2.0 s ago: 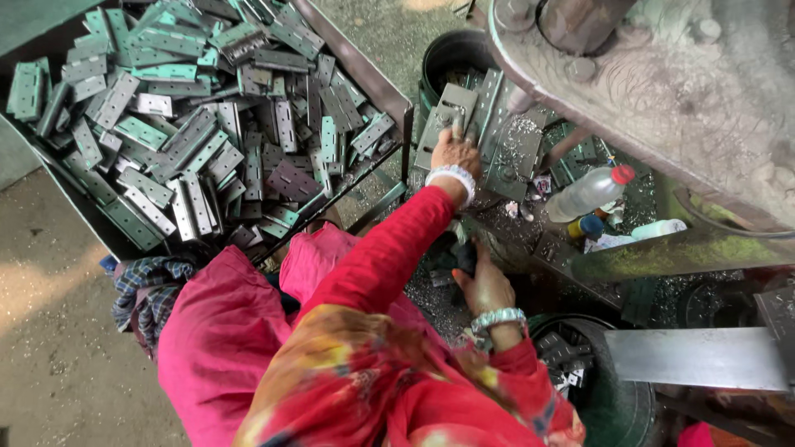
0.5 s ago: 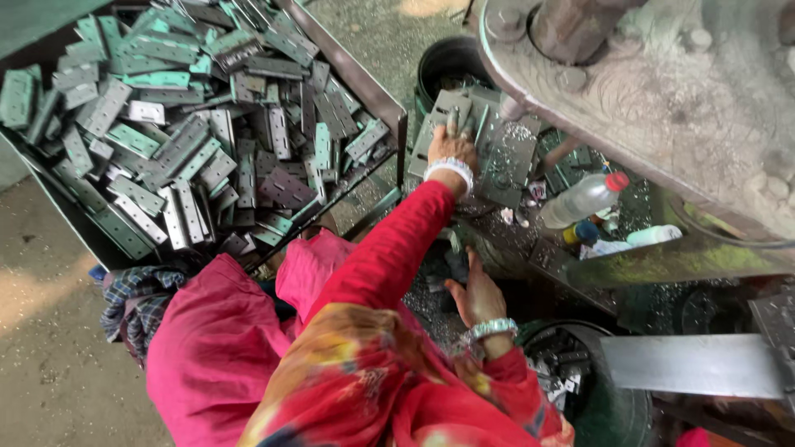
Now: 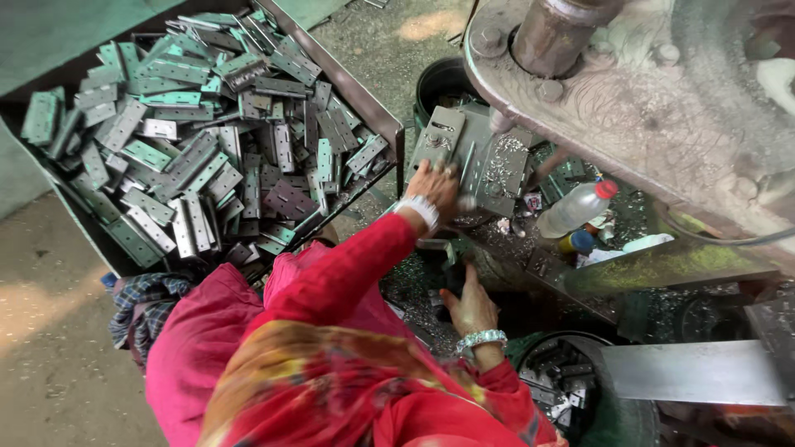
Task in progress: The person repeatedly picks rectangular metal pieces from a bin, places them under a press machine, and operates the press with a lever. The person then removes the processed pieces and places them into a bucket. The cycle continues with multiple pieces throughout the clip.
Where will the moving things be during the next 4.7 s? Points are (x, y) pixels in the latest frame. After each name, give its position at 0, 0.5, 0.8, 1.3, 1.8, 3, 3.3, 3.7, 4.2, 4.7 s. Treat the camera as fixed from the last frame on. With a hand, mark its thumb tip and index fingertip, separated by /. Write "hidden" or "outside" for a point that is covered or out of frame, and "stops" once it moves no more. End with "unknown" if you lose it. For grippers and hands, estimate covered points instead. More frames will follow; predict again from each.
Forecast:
steel hinge with holes: (470, 168) (481, 167) (472, 185) (476, 165) (477, 160) (477, 120) (477, 129) stops
steel hinge with holes: (366, 154) (366, 154) (366, 154) (366, 154) (366, 154) (366, 154) (366, 154) (358, 140) (466, 204) (476, 212)
left hand: (465, 204)/(445, 187) (490, 175)/(483, 173) (452, 214)/(454, 193) (469, 195)/(465, 176) (470, 195)/(467, 172) (481, 160)/(482, 143) (368, 161)/(360, 155) (361, 150)/(355, 154) (468, 209)/(461, 201) (474, 196)/(463, 200)
right hand: (445, 293)/(472, 261) (445, 285)/(477, 256) (445, 286)/(477, 249) (446, 296)/(477, 263) (443, 293)/(469, 260) (437, 290)/(463, 259) (447, 298)/(472, 259) (448, 289)/(475, 252) (458, 226)/(466, 204) (482, 222)/(485, 207)

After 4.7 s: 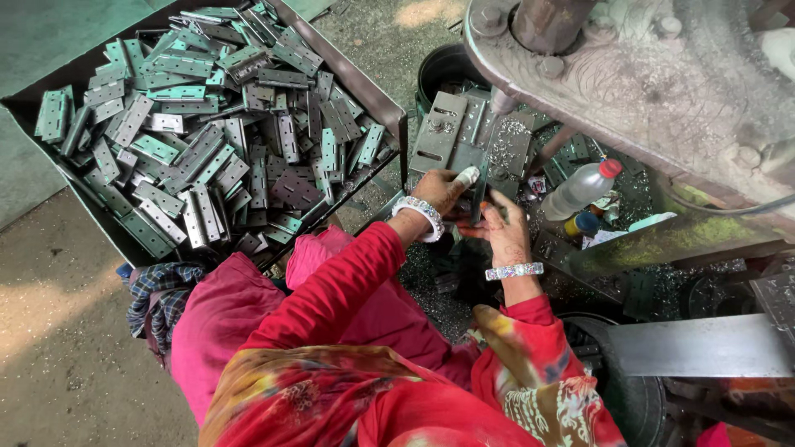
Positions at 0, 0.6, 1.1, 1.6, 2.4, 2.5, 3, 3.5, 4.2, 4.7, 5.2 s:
press lever with black grip: hidden hidden hidden hidden (460, 250) (454, 260) (454, 262) (451, 255) (449, 264) (456, 266) (454, 254)
steel hinge with holes: (478, 192) (468, 210) (475, 209) (480, 200) (478, 150) (478, 146) (474, 149) (471, 143) (477, 134) (486, 128) (484, 105)
left hand: (476, 179)/(465, 184) (479, 196)/(467, 195) (481, 199)/(465, 192) (473, 189)/(474, 191) (469, 176)/(465, 159) (470, 174)/(464, 163) (462, 180)/(463, 162) (460, 188)/(462, 171) (471, 166)/(473, 141) (473, 158)/(473, 137) (475, 137)/(474, 118)
right hand: (485, 204)/(487, 190) (472, 214)/(477, 192) (478, 218)/(478, 186) (502, 210)/(503, 188) (445, 276)/(475, 228) (447, 279)/(476, 235) (446, 272)/(474, 232) (446, 271)/(476, 232) (452, 274)/(482, 239) (451, 275)/(480, 242) (446, 277)/(474, 241)

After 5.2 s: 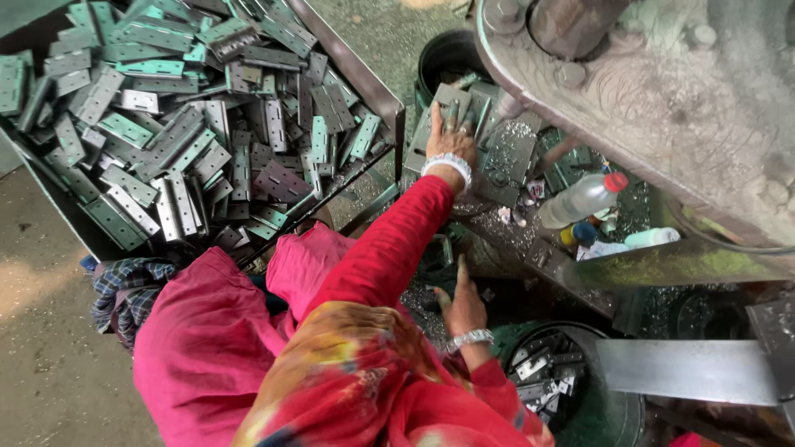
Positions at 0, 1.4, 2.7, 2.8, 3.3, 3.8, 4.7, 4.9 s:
steel hinge with holes: (482, 123) (473, 158) (472, 150) (468, 146) (472, 137) (471, 127) stops
steel hinge with holes: (333, 108) (333, 108) (333, 108) (333, 108) (333, 108) (333, 108) (435, 209) (461, 232)
left hand: (472, 154)/(471, 133) (472, 179)/(469, 152) (464, 176)/(466, 150) (467, 191)/(465, 160) (462, 169)/(464, 149) (362, 155)/(354, 160) (424, 219)/(423, 195) (456, 233)/(447, 213)
right hand: (435, 296)/(465, 261) (438, 295)/(472, 254) (439, 297)/(468, 262) (432, 298)/(461, 260) (433, 299)/(458, 262) (439, 305)/(465, 264) (421, 243)/(429, 229) (441, 249)/(447, 237)

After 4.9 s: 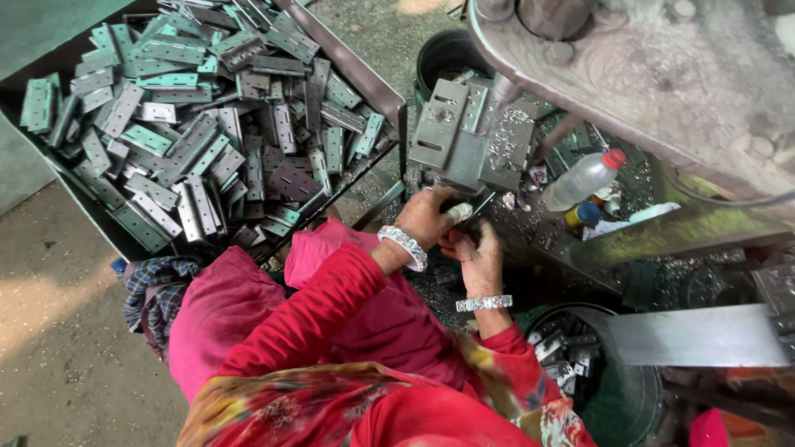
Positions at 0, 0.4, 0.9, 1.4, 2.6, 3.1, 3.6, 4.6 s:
press lever with black grip: hidden hidden (472, 255) (459, 265) (457, 270) (464, 260) (467, 254) (460, 266)
steel hinge with holes: (475, 211) (483, 202) (479, 168) (478, 143) (487, 118) (481, 182) (475, 174) (481, 138)
left hand: (469, 213)/(460, 195) (475, 204)/(469, 199) (465, 201)/(462, 190) (470, 177)/(471, 161) (481, 141)/(483, 118) (457, 191)/(474, 173) (474, 213)/(471, 178) (469, 176)/(470, 161)
right hand: (455, 230)/(460, 219) (493, 237)/(502, 211) (465, 276)/(498, 238) (453, 283)/(482, 243) (452, 280)/(478, 248) (455, 277)/(479, 242) (460, 272)/(487, 233) (451, 283)/(476, 250)

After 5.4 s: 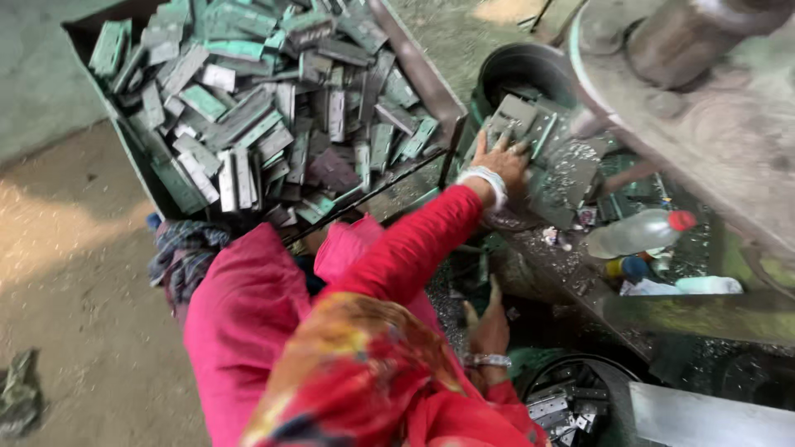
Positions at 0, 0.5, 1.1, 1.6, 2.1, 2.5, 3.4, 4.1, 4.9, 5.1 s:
press lever with black grip: (478, 293) (480, 293) (496, 264) (492, 278) (488, 290) (487, 279) stops
steel hinge with holes: hidden hidden (440, 160) (526, 251) (518, 198) (531, 171) (540, 157) (538, 158) (521, 213) (548, 187)
left hand: (525, 176)/(527, 155) (379, 154)/(374, 141) (445, 182)/(438, 163) (511, 240)/(496, 224) (506, 205)/(503, 183) (511, 201)/(509, 185) (516, 193)/(523, 168) (515, 182)/(518, 166) (505, 213)/(506, 195) (539, 201)/(545, 184)
right hand: (463, 300)/(496, 270) (467, 310)/(497, 279) (475, 275)/(507, 247) (520, 266)/(505, 250) (470, 302)/(515, 270) (467, 299)/(511, 267) (468, 304)/(503, 272) (469, 304)/(500, 273) (474, 297)/(507, 269) (475, 299)/(506, 270)

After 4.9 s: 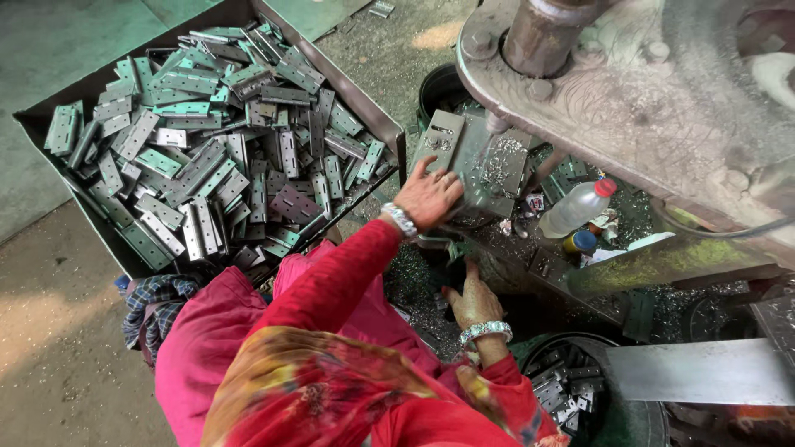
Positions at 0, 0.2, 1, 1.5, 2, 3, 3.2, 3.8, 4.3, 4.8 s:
press lever with black grip: (455, 273) (456, 272) (453, 297) (453, 285) (447, 287) (455, 283) (450, 280) (459, 263) (461, 255) (459, 267)
steel hinge with holes: (465, 199) (484, 172) (471, 171) (470, 161) (470, 164) (472, 145) (469, 134) stops
steel hinge with holes: (345, 145) (345, 145) (345, 145) (345, 145) (345, 145) (345, 145) (345, 145) (338, 141) (423, 171) (472, 188)
left hand: (457, 204)/(456, 188) (486, 188)/(489, 171) (479, 208)/(463, 171) (477, 191)/(466, 165) (464, 194)/(462, 177) (464, 182)/(464, 161) (468, 167)/(467, 150) (343, 162)/(349, 140) (425, 169)/(423, 156) (468, 213)/(457, 208)
right hand: (445, 288)/(472, 256) (447, 290)/(472, 258) (444, 315)/(476, 279) (440, 297)/(468, 262) (445, 291)/(475, 256) (442, 299)/(466, 266) (447, 296)/(469, 264) (450, 266)/(468, 238) (450, 259)/(466, 236) (448, 283)/(476, 246)

